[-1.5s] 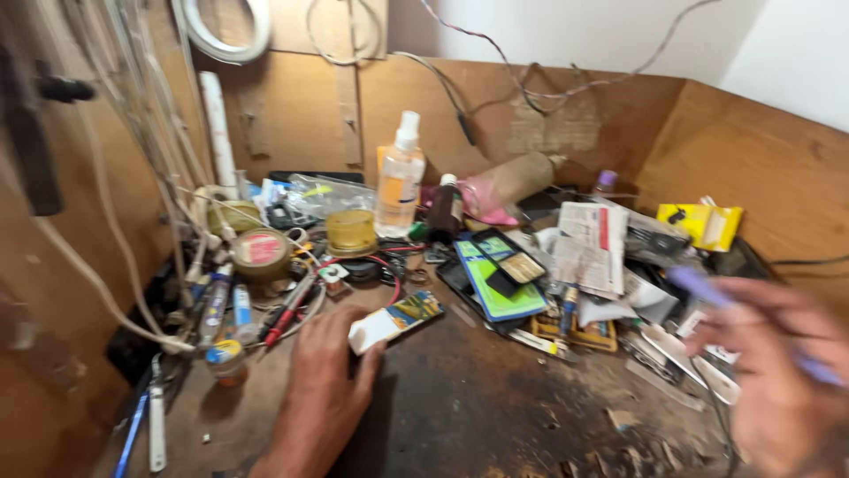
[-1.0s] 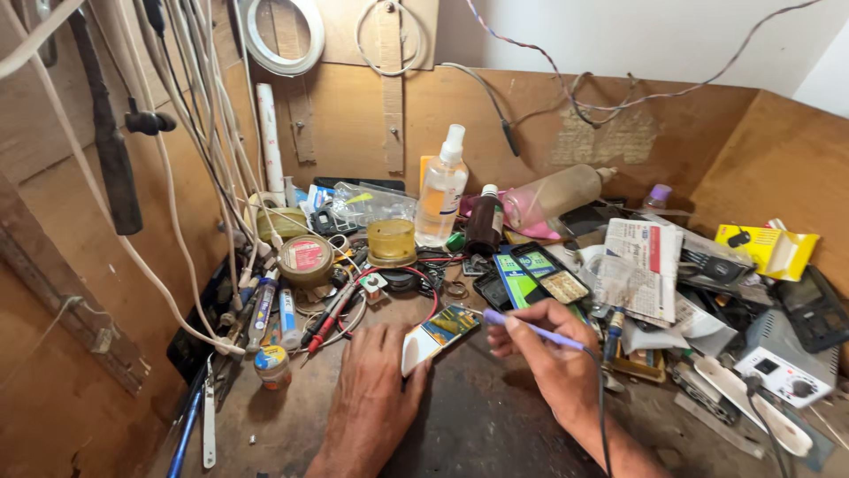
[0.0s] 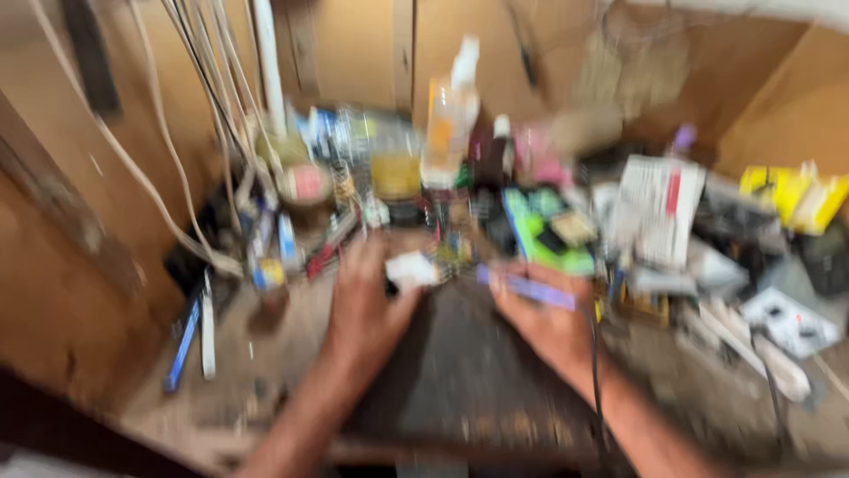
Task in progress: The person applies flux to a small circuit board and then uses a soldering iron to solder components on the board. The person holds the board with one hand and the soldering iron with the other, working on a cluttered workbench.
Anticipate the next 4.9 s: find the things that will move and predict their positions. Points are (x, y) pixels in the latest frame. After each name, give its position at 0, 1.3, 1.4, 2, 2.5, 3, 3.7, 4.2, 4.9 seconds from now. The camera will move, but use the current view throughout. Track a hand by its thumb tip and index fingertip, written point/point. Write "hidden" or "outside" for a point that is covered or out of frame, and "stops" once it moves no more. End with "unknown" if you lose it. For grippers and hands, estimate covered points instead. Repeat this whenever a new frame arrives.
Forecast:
purple soldering iron: (528, 287) (517, 298) (521, 299) (524, 302) (529, 307) (533, 309) stops
white phone display panel: (411, 270) (401, 270) (402, 270) (404, 270) (403, 272) (404, 273) (412, 277) (409, 281) (421, 287)
left hand: (418, 284)/(399, 246) (415, 284)/(389, 241) (416, 283)/(390, 241) (419, 284)/(393, 243) (418, 285)/(392, 245) (419, 287)/(393, 245) (427, 290)/(402, 248) (430, 276)/(399, 246) (434, 279)/(404, 275)
right hand: (494, 284)/(493, 272) (485, 295)/(483, 282) (486, 296)/(484, 282) (489, 298)/(487, 285) (492, 303)/(490, 291) (494, 303)/(492, 293) (497, 306)/(494, 291) stops

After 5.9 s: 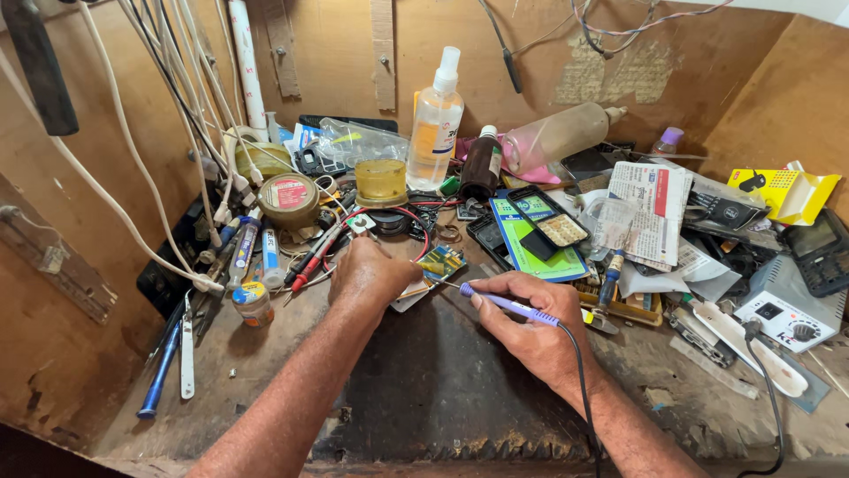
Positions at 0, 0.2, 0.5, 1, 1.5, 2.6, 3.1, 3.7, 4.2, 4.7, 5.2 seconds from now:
white phone display panel: (410, 285) (412, 285) (412, 287) (412, 286) (410, 286) (399, 266) (401, 268) stops
left hand: (421, 276)/(383, 261) (422, 275)/(387, 265) (424, 274)/(385, 264) (428, 271)/(380, 260) (420, 274)/(388, 272) (415, 272)/(390, 267) (419, 272)/(396, 262) (418, 273)/(398, 265) (419, 274)/(400, 265) (418, 273)/(398, 267) (423, 278)/(390, 268)

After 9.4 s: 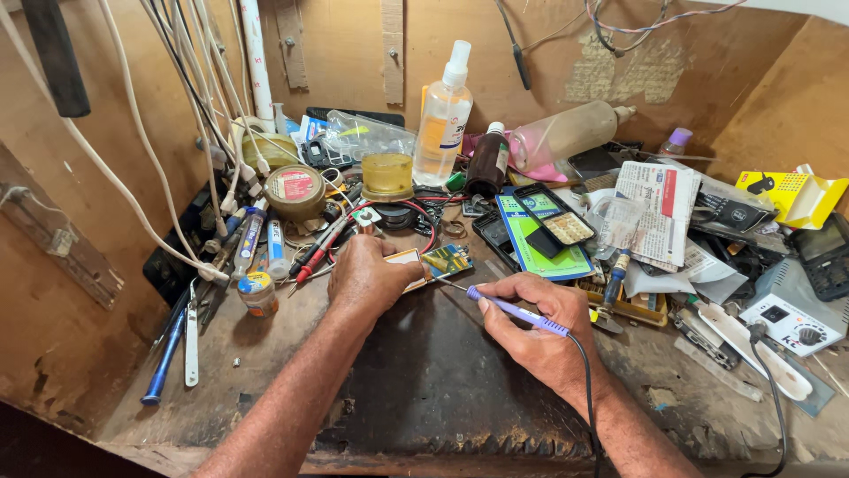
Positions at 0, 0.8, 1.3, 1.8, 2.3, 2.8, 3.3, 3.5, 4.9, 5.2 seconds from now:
purple soldering iron: (516, 311) (524, 302) (527, 297) (524, 301) (526, 299) (522, 308) stops
small phone circuit board: (438, 270) (423, 269) (426, 267) (430, 266) (426, 264) (424, 262) stops
white phone display panel: (406, 264) (350, 293) (305, 311) stops
left hand: (424, 270)/(402, 264) (355, 287)/(351, 272) (410, 285)/(398, 259) (416, 291)/(395, 261) (411, 295)/(394, 256) (403, 294)/(389, 251) (401, 295)/(385, 252) stops
right hand: (485, 307)/(483, 290) (492, 295)/(489, 278) (495, 289)/(491, 270) (490, 295)/(487, 280) (492, 298)/(488, 278) (487, 305)/(486, 291) stops

